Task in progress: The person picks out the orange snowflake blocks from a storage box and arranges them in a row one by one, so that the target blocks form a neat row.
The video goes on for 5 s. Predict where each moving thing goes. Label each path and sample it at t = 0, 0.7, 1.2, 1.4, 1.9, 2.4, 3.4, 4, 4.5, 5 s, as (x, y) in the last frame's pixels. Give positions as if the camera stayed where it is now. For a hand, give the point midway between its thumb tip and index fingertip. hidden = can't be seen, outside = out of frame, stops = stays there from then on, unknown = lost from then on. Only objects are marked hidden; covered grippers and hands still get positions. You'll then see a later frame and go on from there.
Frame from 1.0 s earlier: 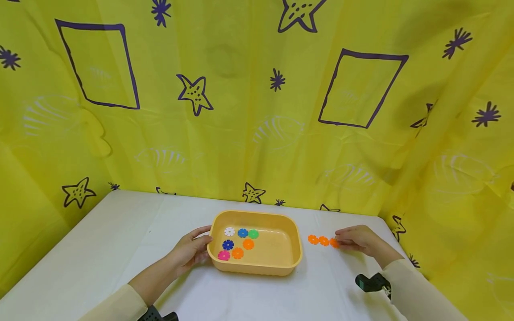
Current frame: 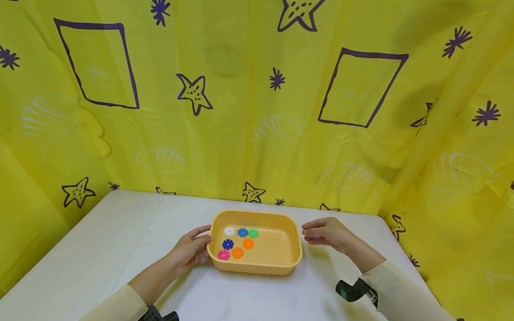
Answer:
right hand: (307, 232) (291, 234) (278, 236) (275, 236) (268, 237) (264, 238) (255, 241) (253, 242) stops

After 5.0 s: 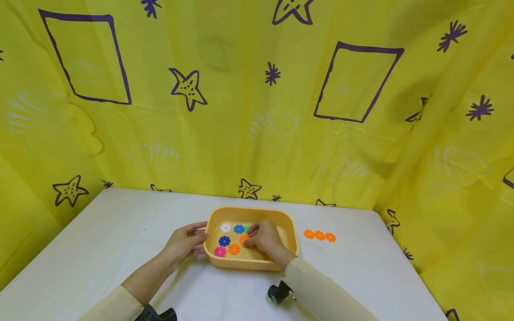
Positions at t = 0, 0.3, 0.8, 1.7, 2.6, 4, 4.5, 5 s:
orange snowflake block: (243, 240) (244, 240) (244, 240) (245, 240) (245, 240) (252, 241) (257, 242) (262, 241)
right hand: (249, 241) (249, 241) (250, 241) (250, 240) (250, 237) (256, 238) (261, 239) (267, 238)

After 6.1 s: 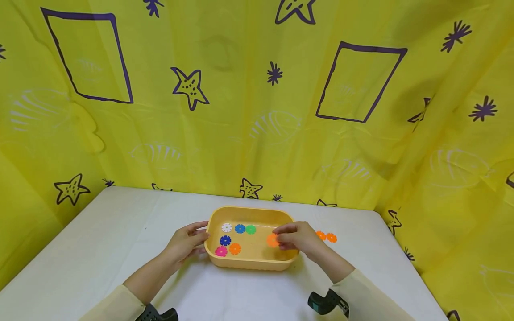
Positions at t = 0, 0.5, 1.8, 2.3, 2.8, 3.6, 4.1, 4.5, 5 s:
orange snowflake block: (273, 241) (279, 239) (296, 237) (304, 239) (310, 238) (315, 243) stops
right hand: (278, 237) (285, 235) (302, 235) (309, 238) (316, 239) (321, 243) stops

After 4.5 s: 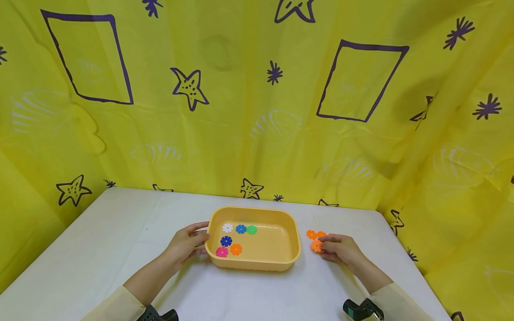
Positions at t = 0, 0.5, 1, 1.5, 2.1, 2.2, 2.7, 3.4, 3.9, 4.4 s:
right hand: (323, 245) (322, 245) (322, 245) (325, 245) (320, 238) (319, 237) (303, 234) (279, 229) (262, 233) (252, 237)

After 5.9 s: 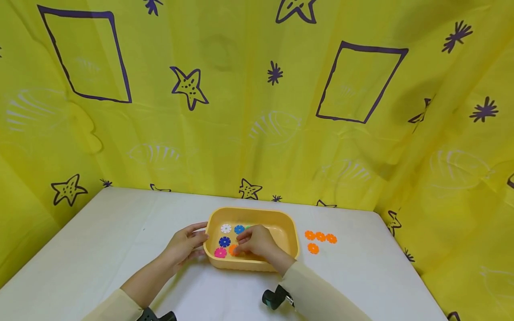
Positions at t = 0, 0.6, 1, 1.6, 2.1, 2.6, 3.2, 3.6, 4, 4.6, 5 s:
orange snowflake block: (233, 251) (233, 249) (234, 248) (235, 248) (235, 247) (235, 246) (235, 246) (236, 245) (237, 244) (243, 243) (249, 243)
right hand: (239, 247) (237, 249) (237, 250) (237, 250) (236, 249) (237, 248) (239, 245) (240, 243) (241, 241) (247, 240) (253, 240)

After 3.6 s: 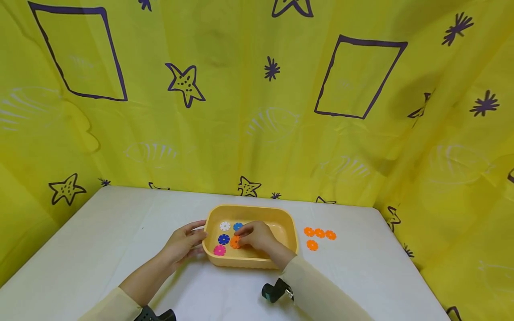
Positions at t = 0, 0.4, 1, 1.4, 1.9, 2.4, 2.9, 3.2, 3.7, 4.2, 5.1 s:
orange snowflake block: (235, 243) (236, 242) (242, 241) (248, 241) (255, 240) (261, 242) (265, 242) (268, 243) (274, 241) (282, 239) (293, 239)
right hand: (239, 241) (240, 239) (246, 238) (252, 238) (259, 237) (265, 240) (269, 240) (273, 240) (278, 238) (286, 236) (296, 236)

